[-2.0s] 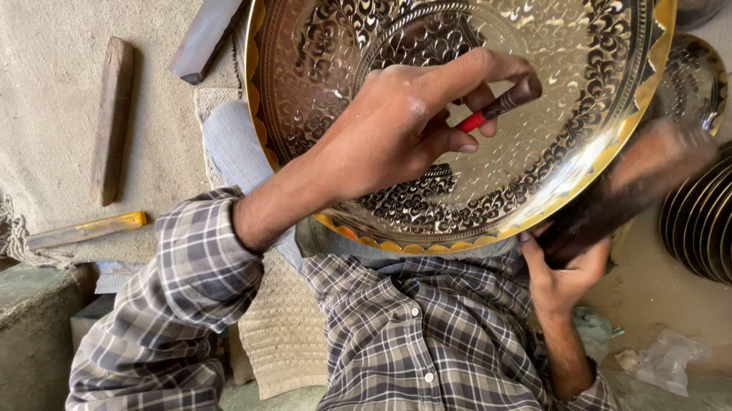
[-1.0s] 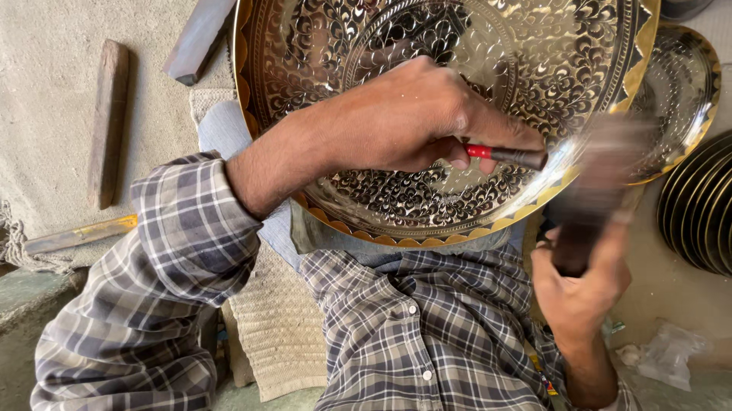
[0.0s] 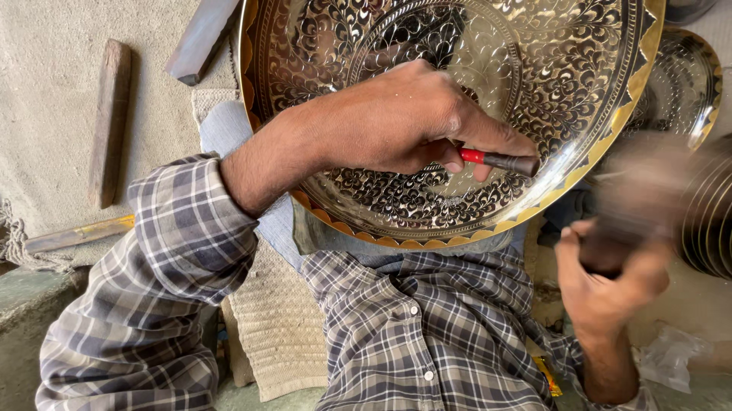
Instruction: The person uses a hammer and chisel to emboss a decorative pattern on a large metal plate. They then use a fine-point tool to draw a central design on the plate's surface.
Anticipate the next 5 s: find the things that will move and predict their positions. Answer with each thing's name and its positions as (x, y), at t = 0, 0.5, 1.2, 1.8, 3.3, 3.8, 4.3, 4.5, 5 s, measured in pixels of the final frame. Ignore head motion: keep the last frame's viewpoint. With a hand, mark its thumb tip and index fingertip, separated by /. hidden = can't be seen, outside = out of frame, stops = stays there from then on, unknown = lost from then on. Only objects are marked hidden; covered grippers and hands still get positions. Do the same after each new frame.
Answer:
metal chisel with red band: (496, 160) (471, 104) (382, 128) (373, 121) (489, 160) (473, 118) (388, 123) (380, 136) (357, 123)
dark wooden mallet stick: (635, 208) (618, 100) (493, 65) (476, 38) (594, 204) (654, 102) (517, 80) (499, 87) (536, 21)
left hand: (462, 163)/(533, 146) (438, 121)/(476, 80) (406, 131)/(375, 114) (395, 126)/(362, 117) (465, 165)/(536, 143) (439, 125)/(480, 91) (402, 128)/(380, 85) (395, 138)/(369, 123) (387, 130)/(349, 114)
right hand: (572, 241)/(674, 249) (630, 184)/(654, 138) (637, 111)/(571, 68) (604, 93)/(539, 53) (572, 245)/(645, 214) (605, 193)/(647, 109) (644, 134)/(593, 77) (645, 119)/(564, 85) (631, 100)/(569, 45)

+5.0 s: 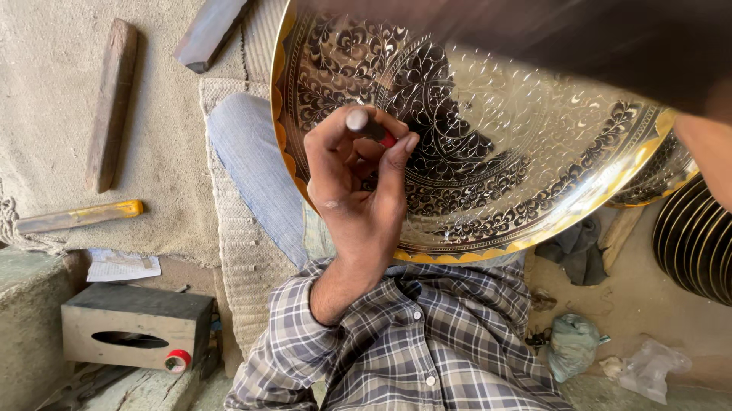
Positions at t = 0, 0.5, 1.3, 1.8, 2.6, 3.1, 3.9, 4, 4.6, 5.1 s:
metal chisel with red band: (374, 130) (421, 114) (496, 177) (489, 152) (405, 124) (368, 105) (375, 116) (384, 117) (437, 120) (471, 111)
dark wooden mallet stick: (560, 40) (591, 59) (646, 283) (666, 175) (585, 71) (521, 52) (609, 51) (510, 67) (575, 107) (606, 136)
left hand: (404, 139)/(368, 122) (428, 132)/(417, 97) (464, 187)/(538, 166) (449, 161)/(523, 134) (412, 137)/(408, 104) (399, 122)/(363, 93) (403, 123)/(367, 107) (404, 127)/(377, 96) (438, 132)/(455, 88) (454, 140)/(493, 95)
right hand: (647, 127)/(593, 68) (645, 125)/(618, 57) (575, 277)/(700, 274) (582, 233)/(636, 193) (632, 145)/(625, 96) (623, 116)/(587, 62) (618, 121)/(600, 81) (620, 119)/(604, 80) (638, 162)/(643, 138) (601, 212)/(663, 140)

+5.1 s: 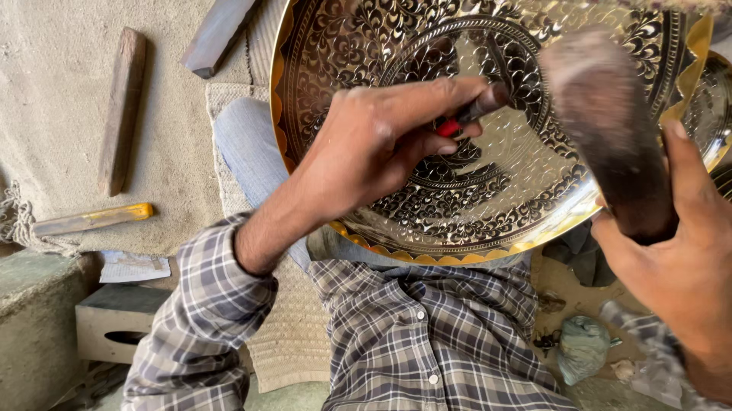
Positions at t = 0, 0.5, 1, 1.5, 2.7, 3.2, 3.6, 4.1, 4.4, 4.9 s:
metal chisel with red band: (471, 112) (493, 174) (487, 148) (453, 110) (392, 103) (441, 105) (474, 120) (468, 128) (447, 111) (493, 145)
dark wooden mallet stick: (612, 135) (650, 276) (655, 173) (594, 121) (617, 43) (607, 80) (624, 114) (683, 123) (587, 123) (673, 159)
left hand: (456, 140)/(493, 95) (464, 184)/(535, 164) (451, 158)/(515, 125) (428, 135)/(453, 88) (407, 119)/(390, 82) (426, 124)/(433, 91) (443, 141)/(486, 101) (433, 141)/(499, 103) (434, 119)/(460, 75) (467, 153)/(513, 125)
right hand: (608, 212)/(670, 138) (583, 273)/(724, 272) (585, 233)/(648, 179) (653, 202)/(665, 155) (652, 140)/(629, 76) (638, 153)/(632, 93) (655, 188)/(661, 153) (638, 205)/(669, 171) (637, 198)/(663, 124) (621, 218)/(693, 172)

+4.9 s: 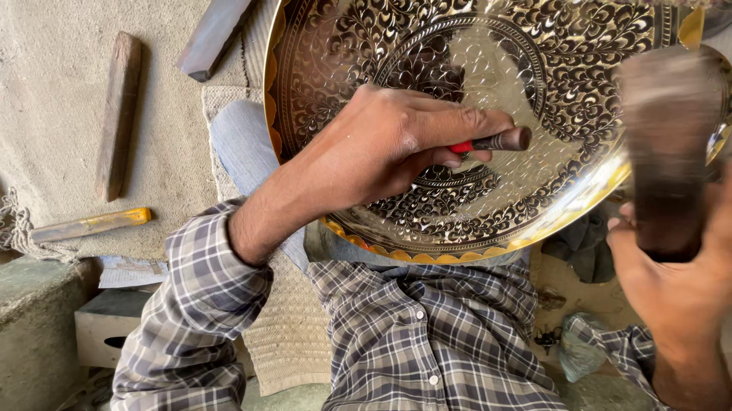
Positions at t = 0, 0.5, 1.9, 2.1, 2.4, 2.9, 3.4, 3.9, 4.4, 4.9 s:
large engraved brass plate: (476, 80) (476, 80) (476, 80) (476, 80) (476, 80) (470, 84) (461, 85) stops
metal chisel with red band: (489, 143) (447, 112) (478, 125) (463, 97) (219, 26) (269, 34) (291, 171) (246, 180) (416, 85) (433, 68)
dark wooden mallet stick: (669, 154) (636, 100) (687, 112) (630, 128) (684, 217) (564, 224) (555, 229) (548, 234) (541, 238) (707, 265)
left hand: (463, 152)/(509, 122) (438, 128)/(458, 94) (455, 145)/(493, 103) (452, 125)/(481, 79) (246, 42)/(235, 14) (277, 32)/(260, 69) (294, 157)/(289, 195) (264, 171)/(260, 174) (420, 123)/(418, 88) (445, 107)/(443, 47)
right hand: (619, 214)/(690, 166) (639, 170)/(653, 137) (641, 195)/(669, 156) (628, 205)/(675, 148) (606, 219)/(660, 206) (574, 231)/(572, 184) (651, 46)/outside (642, 141)/(701, 90) (529, 238)/(537, 211) (670, 285)/outside

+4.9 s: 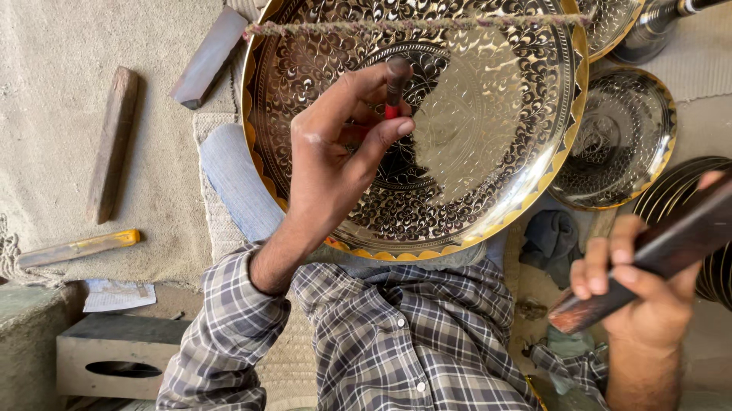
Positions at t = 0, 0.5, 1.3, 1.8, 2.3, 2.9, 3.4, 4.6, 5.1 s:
metal chisel with red band: (395, 89) (403, 99) (424, 112) (465, 128) (479, 178) (454, 120) (423, 115) (433, 124) (399, 128)
dark wooden mallet stick: (652, 257) (651, 211) (684, 197) (659, 127) (588, 221) (663, 172) (547, 104) (610, 104) (518, 95)
left hand: (409, 123)/(401, 71) (418, 126)/(405, 69) (424, 134)/(430, 86) (447, 149)/(479, 107) (444, 174)/(507, 167) (438, 142)/(461, 97) (416, 122)/(430, 86) (421, 147)/(433, 103) (404, 139)/(396, 113)
right hand: (622, 276)/(703, 197) (590, 239)/(647, 171) (627, 181)/(647, 180) (587, 204)/(649, 144) (541, 254)/(631, 234) (591, 214)/(662, 174) (612, 175)/(618, 137) (619, 171)/(629, 148) (623, 151)/(593, 70)

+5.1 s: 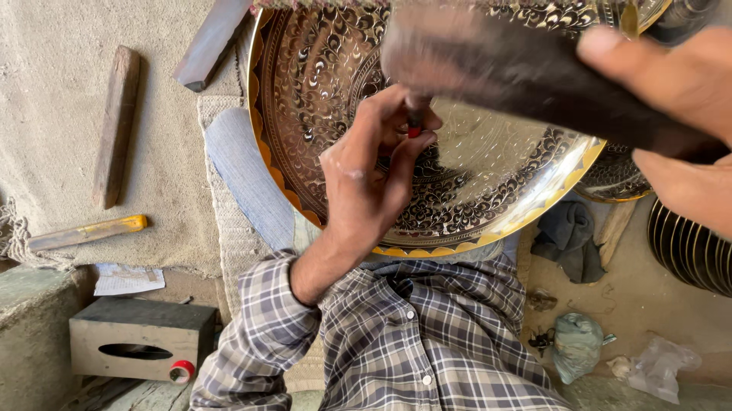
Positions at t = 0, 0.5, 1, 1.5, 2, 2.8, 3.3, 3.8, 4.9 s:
metal chisel with red band: (415, 116) (409, 122) (468, 117) (485, 152) (483, 180) (471, 130) (393, 105) (406, 110) (501, 143)
dark wooden mallet stick: (543, 80) (546, 101) (700, 126) (601, 169) (590, 214) (573, 160) (688, 68) (530, 61) (592, 161)
left hand: (420, 127)/(413, 100) (421, 122)/(401, 91) (443, 141)/(469, 94) (452, 162)/(514, 138) (455, 185)/(506, 171) (450, 143)/(494, 107) (404, 120)/(389, 88) (427, 121)/(403, 91) (467, 153)/(514, 129)
right hand: (655, 143)/(630, 53) (650, 147)/(593, 68) (630, 197)/(658, 186) (558, 225)/(629, 180) (546, 240)/(577, 217) (576, 208)/(623, 155) (629, 94)/(618, 86) (613, 100)/(587, 15) (602, 215)/(642, 161)

